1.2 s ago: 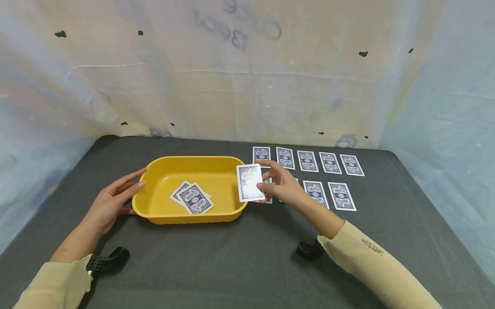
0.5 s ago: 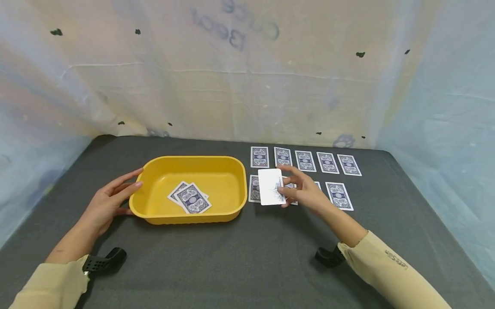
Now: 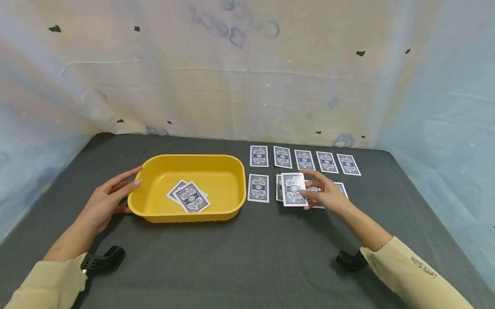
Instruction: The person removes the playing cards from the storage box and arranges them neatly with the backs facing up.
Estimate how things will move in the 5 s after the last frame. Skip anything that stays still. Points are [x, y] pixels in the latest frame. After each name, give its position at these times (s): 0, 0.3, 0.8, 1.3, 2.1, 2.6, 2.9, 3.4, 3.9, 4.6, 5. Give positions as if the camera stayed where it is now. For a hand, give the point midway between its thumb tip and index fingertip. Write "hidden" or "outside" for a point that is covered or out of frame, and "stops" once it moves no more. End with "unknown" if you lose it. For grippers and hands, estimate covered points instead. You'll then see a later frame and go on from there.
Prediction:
blue-backed playing card: [294, 189] [304, 191] [322, 190] [339, 190] [358, 191] [364, 194] stops
right hand: [297, 182] [307, 183] [327, 183] [343, 184] [361, 184] [365, 187] [366, 189] [366, 188] [366, 189] [362, 181] [352, 174]

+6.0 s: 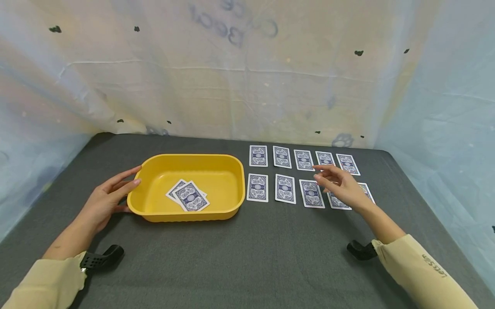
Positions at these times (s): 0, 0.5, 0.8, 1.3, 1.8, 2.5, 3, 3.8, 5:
right hand: [312, 174] [299, 174] [287, 173] [268, 174] [247, 172] [218, 168] [196, 171] [182, 189] [184, 197]

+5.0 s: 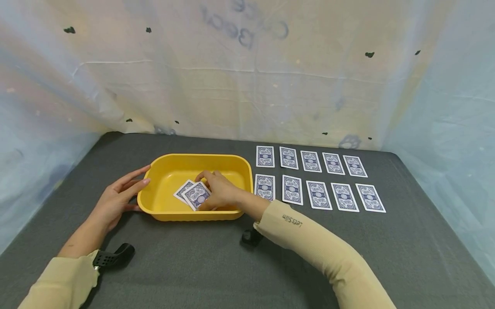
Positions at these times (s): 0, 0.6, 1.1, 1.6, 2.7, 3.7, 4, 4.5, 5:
blue-backed playing card: [199, 197] [199, 195] [197, 190] [197, 182] [225, 177] [263, 193] [268, 202] [268, 216] [268, 222]
right hand: [192, 196] [189, 194] [189, 185] [192, 172] [222, 167] [261, 184] [266, 193] [267, 206] [267, 212]

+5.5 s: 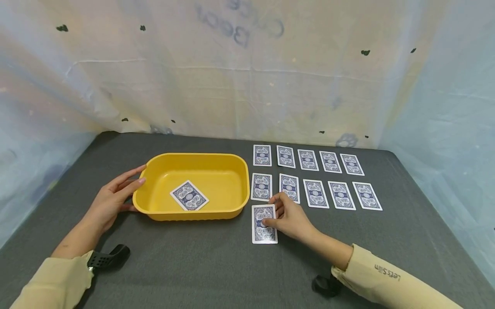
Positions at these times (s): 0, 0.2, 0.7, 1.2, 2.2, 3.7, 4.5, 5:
right hand: [263, 214] [264, 215] [264, 216] [262, 212] [245, 180] [176, 180] [176, 187] [178, 192]

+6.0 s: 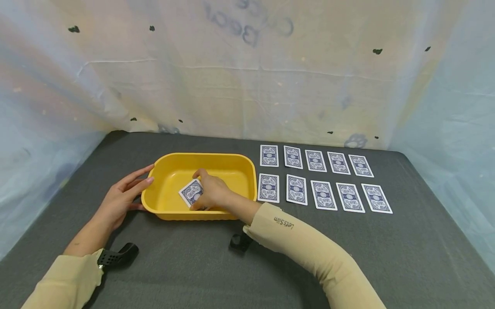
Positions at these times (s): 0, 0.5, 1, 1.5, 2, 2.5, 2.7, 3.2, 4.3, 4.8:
blue-backed playing card: [196, 195] [196, 195] [198, 189] [203, 182] [213, 181] [230, 185] [239, 185] [258, 188] [294, 204] [297, 213]
right hand: [187, 192] [190, 189] [192, 181] [198, 174] [210, 172] [227, 175] [236, 175] [255, 178] [292, 195] [294, 203]

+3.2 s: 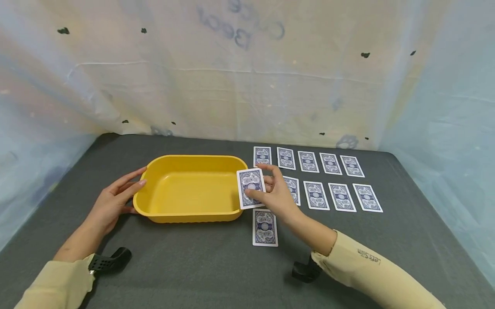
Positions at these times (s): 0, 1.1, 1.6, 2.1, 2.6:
blue-backed playing card: [251, 189] [287, 204] [290, 213] [293, 223] [295, 229]
right hand: [249, 179] [285, 195] [287, 204] [290, 212] [294, 217]

